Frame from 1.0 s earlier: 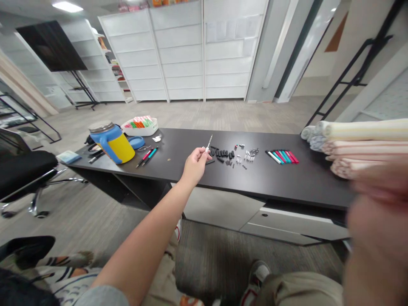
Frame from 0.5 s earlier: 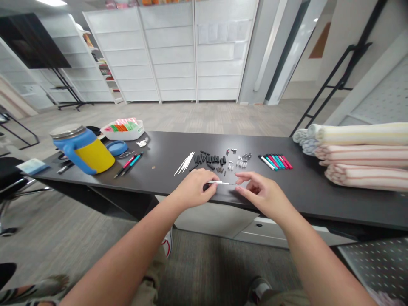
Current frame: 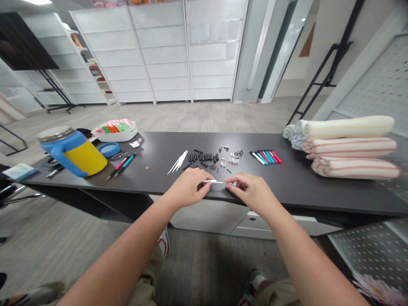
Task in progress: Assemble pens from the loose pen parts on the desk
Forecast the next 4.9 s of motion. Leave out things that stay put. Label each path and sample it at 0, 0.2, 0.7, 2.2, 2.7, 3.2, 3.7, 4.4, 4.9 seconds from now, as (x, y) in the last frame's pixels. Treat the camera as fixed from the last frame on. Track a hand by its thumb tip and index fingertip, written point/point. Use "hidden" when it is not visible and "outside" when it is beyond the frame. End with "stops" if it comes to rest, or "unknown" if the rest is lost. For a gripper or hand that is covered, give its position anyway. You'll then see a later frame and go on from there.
white ink refill: (214, 182) (214, 182) (215, 182) (182, 152) (207, 172) (206, 172) (206, 173) (205, 178) (204, 178)
black pen front barrel: hidden hidden hidden (197, 173) (224, 167) (224, 168) (220, 170) (211, 177) (211, 178)
left hand: (210, 185)/(214, 183) (211, 185)/(215, 183) (212, 185)/(215, 183) (183, 157)/(187, 162) (203, 176)/(201, 179) (203, 176)/(201, 179) (203, 176)/(202, 179) (206, 180)/(205, 182) (205, 180)/(207, 181)
right hand: (227, 186)/(225, 185) (227, 186)/(225, 187) (227, 185)/(225, 188) (200, 173)/(199, 173) (226, 169)/(221, 168) (228, 167)/(227, 166) (223, 170)/(223, 167) (213, 180)/(211, 180) (212, 179)/(211, 184)

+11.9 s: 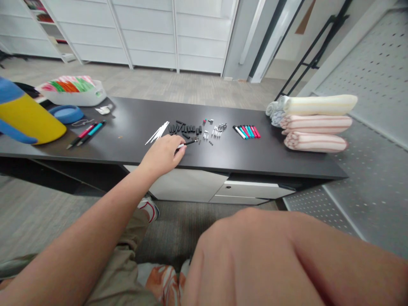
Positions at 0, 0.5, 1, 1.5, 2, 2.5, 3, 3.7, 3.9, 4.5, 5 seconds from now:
black pen front barrel: (190, 143) (190, 144) (188, 144) (187, 144) (190, 137) (188, 136) (193, 139) (187, 132) (192, 138) (193, 140) (194, 142)
left hand: (185, 149)/(184, 146) (185, 149)/(184, 146) (183, 149)/(183, 148) (182, 149)/(185, 146) (184, 139)/(190, 136) (190, 140)/(190, 136) (195, 142)/(193, 140) (185, 136)/(188, 138) (189, 142)/(192, 143) (188, 143)/(192, 143) (190, 146)/(193, 144)

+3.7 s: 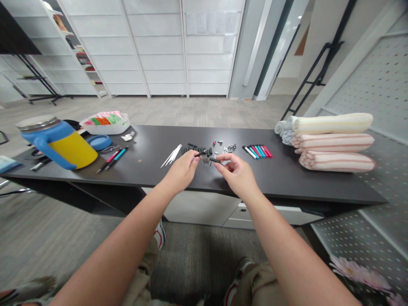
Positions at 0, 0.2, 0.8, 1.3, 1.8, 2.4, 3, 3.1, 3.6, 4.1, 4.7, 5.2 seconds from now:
black pen front barrel: (200, 155) (205, 160) (205, 161) (207, 163) (207, 164) stops
black pen grip sleeve: (215, 161) (217, 159) (217, 159) (215, 161) (213, 163) (211, 165) stops
left hand: (198, 159)/(201, 160) (202, 164)/(204, 163) (201, 164)/(204, 164) (203, 167)/(206, 165) (204, 168)/(204, 168) stops
right hand: (216, 165)/(216, 161) (217, 163)/(218, 159) (218, 163)/(218, 159) (216, 164)/(216, 161) (216, 164)/(215, 161) (213, 167)/(212, 165) (212, 169)/(211, 166) stops

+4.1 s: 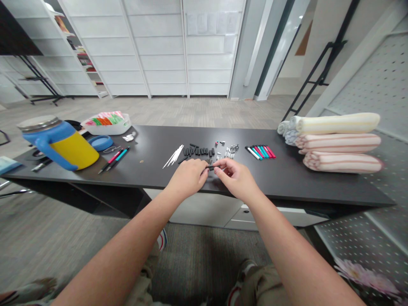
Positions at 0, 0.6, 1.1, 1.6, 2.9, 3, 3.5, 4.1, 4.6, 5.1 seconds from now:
black pen grip sleeve: (214, 168) (213, 168) (213, 168) (213, 168) (221, 161) (221, 161) (220, 164) (220, 163) (218, 166) (222, 162)
right hand: (215, 170)/(213, 168) (215, 171)/(213, 169) (215, 171)/(213, 170) (214, 171)/(213, 170) (223, 164)/(223, 161) (223, 164)/(224, 161) (222, 166)/(222, 163) (220, 167)/(220, 163) (216, 169)/(215, 166) (221, 163)/(222, 162)

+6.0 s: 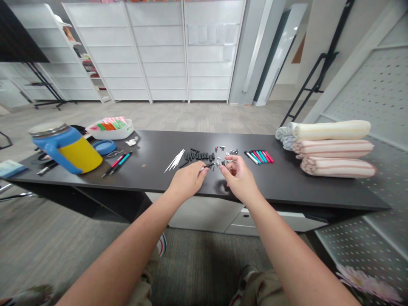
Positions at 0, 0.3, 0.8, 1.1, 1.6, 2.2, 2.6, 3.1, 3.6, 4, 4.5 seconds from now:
white ink refill: (203, 168) (205, 171) (206, 174) (202, 172) (201, 173) (201, 173) (202, 172) (198, 171) (200, 174) (201, 177) hidden
black pen front barrel: (209, 166) (212, 168) (213, 173) (215, 169) (213, 169) (213, 170) (213, 171) (210, 167) (212, 171) (210, 174) (210, 177)
black pen grip sleeve: (224, 163) (223, 167) (221, 169) (220, 169) (218, 169) (217, 169) (217, 170) (214, 166) (216, 171) (215, 173) (213, 177)
left hand: (206, 170)/(206, 170) (208, 172)/(207, 174) (210, 177)/(207, 179) (209, 174)/(206, 178) (208, 173)/(205, 178) (208, 173)/(205, 179) (208, 174)/(207, 178) (207, 172)/(206, 176) (209, 176)/(209, 177) (211, 180)/(207, 178) (212, 183)/(207, 176)
right hand: (221, 167)/(224, 159) (220, 168)/(219, 167) (217, 170)/(215, 171) (216, 172)/(212, 166) (214, 174)/(212, 161) (214, 177)/(214, 159) (213, 179)/(215, 158) (222, 167)/(221, 163) (222, 170)/(226, 164) (219, 174)/(222, 165) (217, 180)/(217, 168)

